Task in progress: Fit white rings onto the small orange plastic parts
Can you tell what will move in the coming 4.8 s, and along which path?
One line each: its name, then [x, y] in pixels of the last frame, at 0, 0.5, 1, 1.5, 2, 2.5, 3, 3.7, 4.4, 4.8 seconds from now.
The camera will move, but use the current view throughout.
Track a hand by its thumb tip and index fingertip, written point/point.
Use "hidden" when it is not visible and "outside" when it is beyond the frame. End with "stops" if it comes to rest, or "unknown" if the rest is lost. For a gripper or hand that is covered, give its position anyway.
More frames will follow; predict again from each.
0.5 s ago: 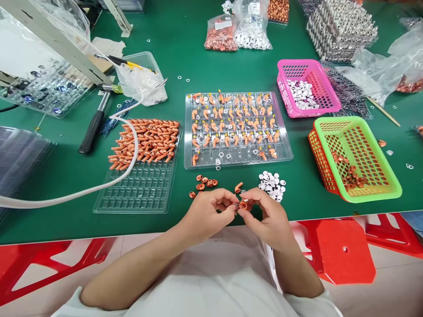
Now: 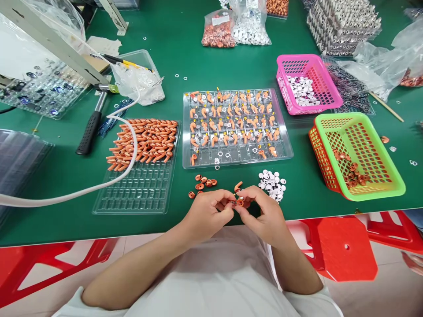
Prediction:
left hand: [231, 206]/[237, 208] [226, 206]/[234, 209] [231, 204]/[240, 206] [230, 205]/[240, 208] [230, 205]/[240, 206] [229, 204]/[238, 204] [232, 209]/[239, 208] [236, 209]/[242, 207] [236, 205]/[238, 202] [241, 206]/[241, 199]

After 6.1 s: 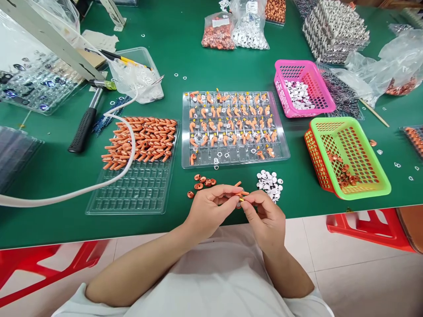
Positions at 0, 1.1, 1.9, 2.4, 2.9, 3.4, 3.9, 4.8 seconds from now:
left hand: [241, 198]/[244, 193] [239, 206]/[248, 200] [235, 203]/[240, 198] [232, 201]/[237, 196] [234, 198]/[239, 195] [231, 199]/[243, 193] [234, 200]/[241, 199] [228, 201]/[236, 200]
right hand: [246, 204]/[243, 205] [245, 202]/[246, 206] [241, 201]/[238, 205] [238, 199]/[234, 204] [241, 201]/[238, 195] [241, 201]/[235, 199] [242, 202]/[237, 204] [238, 200]/[235, 207]

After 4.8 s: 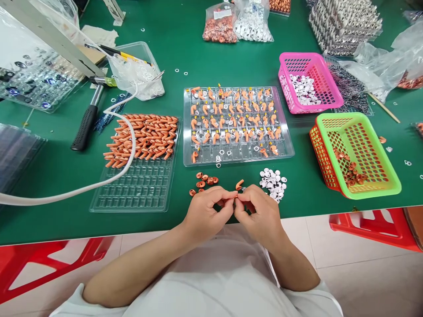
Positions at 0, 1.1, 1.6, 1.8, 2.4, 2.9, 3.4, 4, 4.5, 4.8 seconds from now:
left hand: [231, 199]/[238, 199] [239, 193]/[244, 190] [238, 193]/[244, 190] [238, 193]/[245, 190] [239, 194]/[245, 189] [241, 196]/[245, 191] [240, 195]/[246, 191] [239, 199]/[246, 192] [237, 197]/[245, 194] [236, 196]/[246, 191]
right hand: [240, 199]/[238, 206] [240, 208]/[231, 202] [246, 199]/[245, 195] [244, 202]/[239, 193] [244, 201]/[240, 195] stops

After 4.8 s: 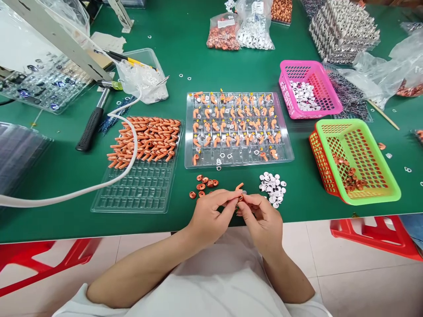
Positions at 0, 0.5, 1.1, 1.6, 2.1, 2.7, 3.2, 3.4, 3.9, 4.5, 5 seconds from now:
small orange plastic earbud assembly: [241, 199] [244, 204] stops
left hand: [235, 200]/[246, 195] [239, 204]/[245, 202] [241, 209]/[246, 210] [237, 207]/[244, 210] [239, 208]/[245, 210] [238, 207]/[242, 208] stops
right hand: [243, 205]/[241, 199] [246, 208]/[244, 202] [247, 213]/[243, 203] [248, 212]/[244, 203] [246, 212]/[244, 204] [246, 214]/[244, 205] [247, 214]/[245, 206] [246, 214]/[245, 205] [248, 212]/[246, 205] [248, 207]/[242, 198] [248, 206]/[242, 202]

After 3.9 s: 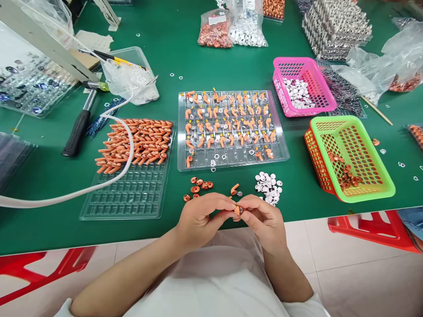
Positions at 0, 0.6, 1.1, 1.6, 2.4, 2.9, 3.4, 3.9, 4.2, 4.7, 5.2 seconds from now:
small orange plastic earbud assembly: [238, 210] [237, 206] [237, 208] [238, 211] [235, 206] [234, 203] [234, 203] [231, 200] [230, 201] [233, 207] [231, 208]
left hand: [231, 210]/[238, 211] [233, 206]/[237, 209] [233, 208]/[237, 210] [234, 211]/[239, 212] [235, 208]/[234, 205] [235, 208]/[237, 202] [235, 204]/[236, 199] [233, 199]/[235, 196] [232, 200]/[233, 197] [231, 207]/[233, 202] [227, 208]/[231, 203]
right hand: [243, 214]/[240, 207] [243, 209]/[237, 200] [243, 208]/[236, 204] [243, 211]/[239, 210] [242, 210]/[235, 201] [241, 209]/[235, 202] [237, 211]/[237, 206] [237, 211]/[230, 202] [236, 211]/[229, 204] [239, 204]/[235, 199] [237, 203]/[233, 202]

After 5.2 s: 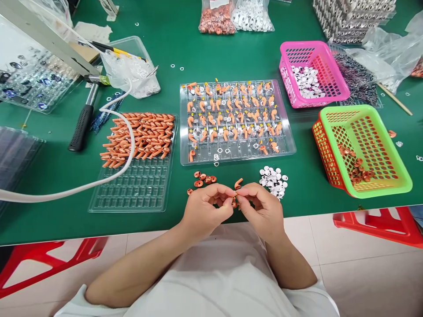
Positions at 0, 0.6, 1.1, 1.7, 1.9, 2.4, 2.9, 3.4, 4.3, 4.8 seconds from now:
left hand: [231, 202]/[235, 198] [238, 198]/[242, 195] [240, 198]/[243, 195] [235, 202]/[237, 199] [235, 201]/[237, 198] [236, 197]/[244, 192] [242, 206]/[243, 197] [243, 212]/[241, 207] [233, 210]/[238, 213] [234, 205]/[235, 202]
right hand: [241, 198]/[237, 197] [245, 196]/[242, 195] [245, 196]/[243, 194] [243, 200]/[241, 200] [243, 199]/[240, 199] [247, 198]/[245, 194] [244, 205]/[241, 202] [241, 209]/[244, 211] [239, 211]/[238, 212] [244, 203]/[235, 202]

